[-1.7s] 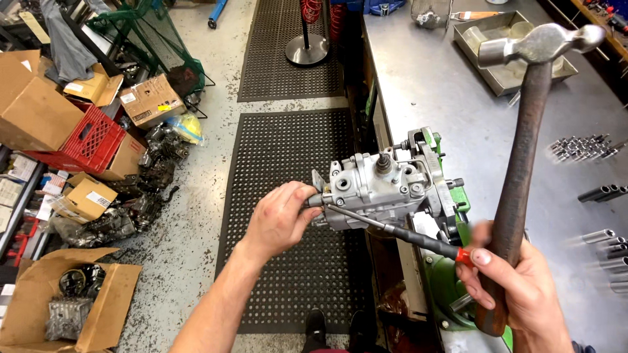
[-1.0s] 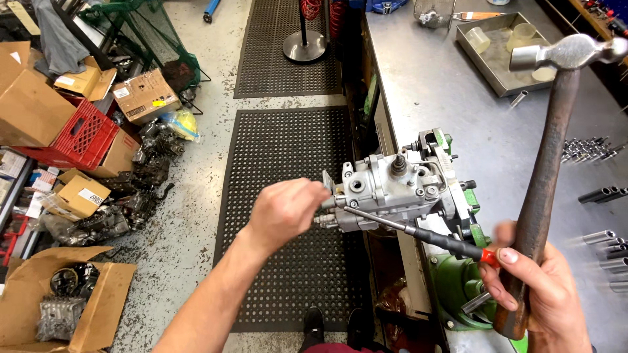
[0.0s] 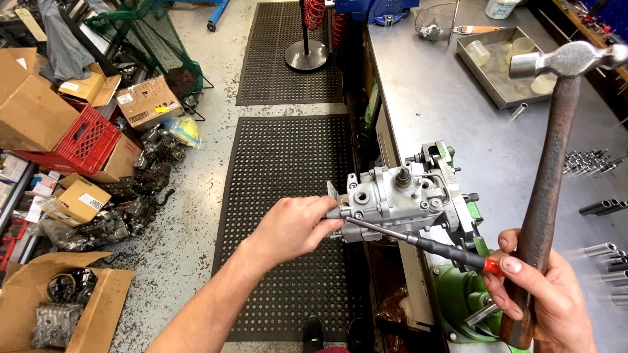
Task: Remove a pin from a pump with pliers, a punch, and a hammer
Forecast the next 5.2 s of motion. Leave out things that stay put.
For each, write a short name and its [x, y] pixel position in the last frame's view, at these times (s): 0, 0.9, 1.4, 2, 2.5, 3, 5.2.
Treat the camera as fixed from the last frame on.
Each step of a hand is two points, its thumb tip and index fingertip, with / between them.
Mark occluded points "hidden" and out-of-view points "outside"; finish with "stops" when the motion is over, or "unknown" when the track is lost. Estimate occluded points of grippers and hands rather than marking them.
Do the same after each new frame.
ball-peen hammer with wooden handle: [549, 172] [544, 168] [546, 169] [548, 169] [545, 167] [552, 155] outside
punch with black and red grip: [432, 246] [432, 241] [428, 244] [427, 247] [427, 245] [434, 244] [434, 231]
left hand: [342, 225]/[336, 208] [339, 221]/[340, 208] [336, 224]/[339, 207] [340, 222]/[337, 211] [348, 229]/[336, 205] [422, 211]/[443, 197] [430, 216]/[439, 208]
right hand: [506, 262]/[501, 248] [505, 254]/[500, 242] [502, 257]/[501, 242] [500, 265]/[499, 250] [499, 261]/[497, 245] [497, 253]/[498, 241] outside

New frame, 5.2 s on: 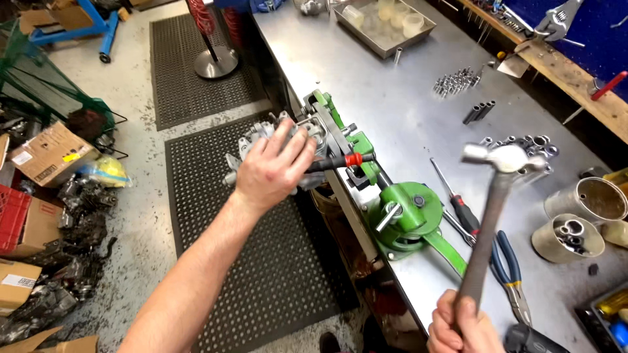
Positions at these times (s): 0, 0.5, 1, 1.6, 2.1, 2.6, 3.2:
ball-peen hammer with wooden handle: [488, 230] [601, 288] [484, 226] [409, 234] [427, 233] [426, 232] [456, 214]
punch with black and red grip: [319, 165] [317, 168] [317, 170] [313, 155] [313, 174] [307, 160] [402, 298]
left hand: [313, 154]/[315, 143] [311, 151]/[312, 143] [308, 149]/[314, 142] [312, 159]/[316, 143] [302, 153]/[313, 144] [302, 149]/[306, 131] [375, 272]/[386, 263]
right hand: [445, 308]/[450, 308] [536, 291]/[508, 309] [462, 295]/[445, 319] [412, 308]/[403, 333] [428, 298]/[422, 330] [409, 302]/[426, 339] [428, 296]/[409, 269]

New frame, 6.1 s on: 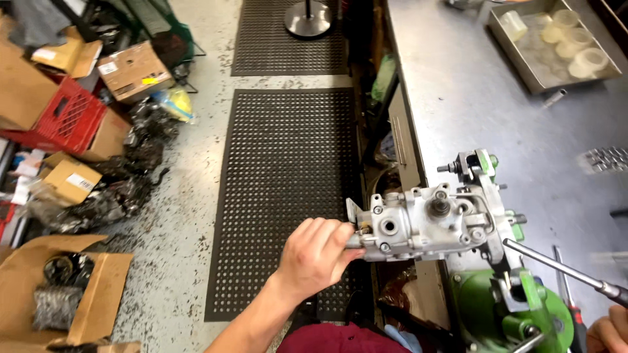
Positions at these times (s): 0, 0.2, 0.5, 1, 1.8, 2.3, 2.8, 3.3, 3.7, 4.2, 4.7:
ball-peen hammer with wooden handle: hidden hidden outside outside outside outside [252, 330] [232, 278] [214, 233] [255, 223] [293, 230]
punch with black and red grip: hidden [583, 322] [531, 317] [473, 231] [414, 138] [423, 155] [417, 146] [445, 202] [442, 200] [442, 216] [441, 216]
left hand: [364, 247]/[348, 228] [362, 254]/[347, 233] [356, 254]/[351, 231] [419, 235]/[442, 192] [412, 116]/[406, 160] [432, 125]/[430, 153] [400, 161]/[407, 167] [430, 203]/[459, 207] [408, 197]/[428, 196] [427, 213]/[434, 225] [418, 207]/[422, 218]

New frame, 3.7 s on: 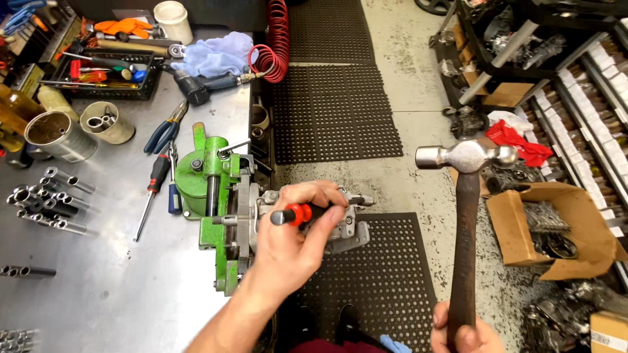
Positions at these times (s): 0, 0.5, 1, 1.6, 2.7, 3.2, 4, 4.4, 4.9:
ball-peen hammer with wooden handle: [465, 240] [443, 228] [420, 206] [398, 267] [408, 256] [414, 174] [431, 253] [464, 243] [398, 282]
punch with black and red grip: [316, 210] [308, 208] [308, 208] [309, 208] [313, 206] [313, 206] [303, 218] [303, 222] [309, 218]
left hand: [343, 213]/[329, 211] [324, 205]/[317, 199] [328, 213]/[329, 201] [325, 213]/[326, 208] [332, 208]/[332, 201] [330, 209]/[329, 202] [326, 216]/[330, 210] [326, 220]/[326, 218] [333, 218]/[326, 208]
right hand: [459, 325]/[439, 322] [511, 299]/[502, 250] [588, 295]/[603, 224] outside outside outside outside outside outside

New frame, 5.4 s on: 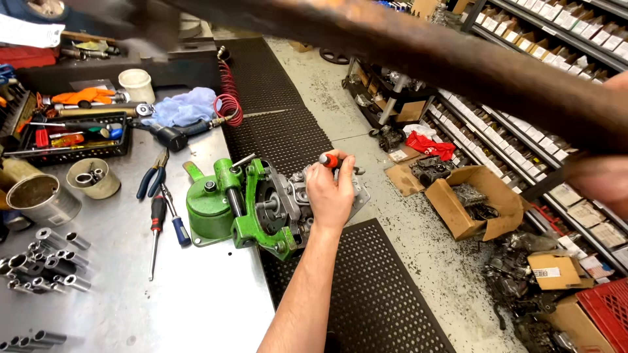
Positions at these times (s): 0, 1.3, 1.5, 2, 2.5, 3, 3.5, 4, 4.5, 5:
ball-peen hammer with wooden handle: [392, 44] [309, 159] [397, 172] [401, 170] [405, 190] [356, 174] [423, 190] [443, 184] [422, 189] [350, 142]
punch with black and red grip: [336, 167] [339, 171] [340, 172] [339, 173] [343, 174] [342, 174] [342, 174] [341, 172] [364, 252] [367, 252]
left hand: [350, 161]/[345, 160] [344, 168]/[341, 167] [345, 171]/[349, 176] [352, 166]/[349, 173] [353, 172]/[356, 173] [348, 169]/[354, 166] [357, 171]/[346, 183] [359, 166]/[355, 168] [382, 243]/[373, 252] unknown
right hand: [556, 165]/[552, 118] [534, 214]/[553, 174] [485, 223]/[496, 231] [488, 220]/[519, 196] [473, 244]/[501, 235] [473, 232]/[488, 192] [488, 244]/[519, 234] [506, 243]/[535, 234] [444, 227]/[448, 234] [364, 175]/[352, 175]

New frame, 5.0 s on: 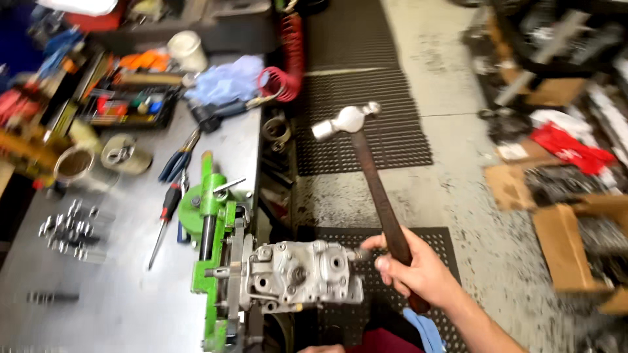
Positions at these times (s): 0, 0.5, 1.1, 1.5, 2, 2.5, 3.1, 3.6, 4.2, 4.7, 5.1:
ball-peen hammer with wooden handle: [378, 196] [308, 234] [328, 212] [326, 229] [331, 185] [293, 200] [289, 197] [286, 204] [288, 218] [295, 230] [297, 239]
punch with black and red grip: outside [377, 331] outside outside [329, 347] [395, 278] [378, 268] stops
right hand: [378, 257]/[367, 245] [361, 268]/[353, 266] [368, 261]/[358, 256] [370, 267]/[366, 253] [357, 222]/[360, 222] [343, 229]/[339, 225] [354, 227]/[348, 226] [357, 230]/[353, 227] [361, 238]/[356, 238] [367, 241]/[359, 244] [371, 246]/[364, 249]

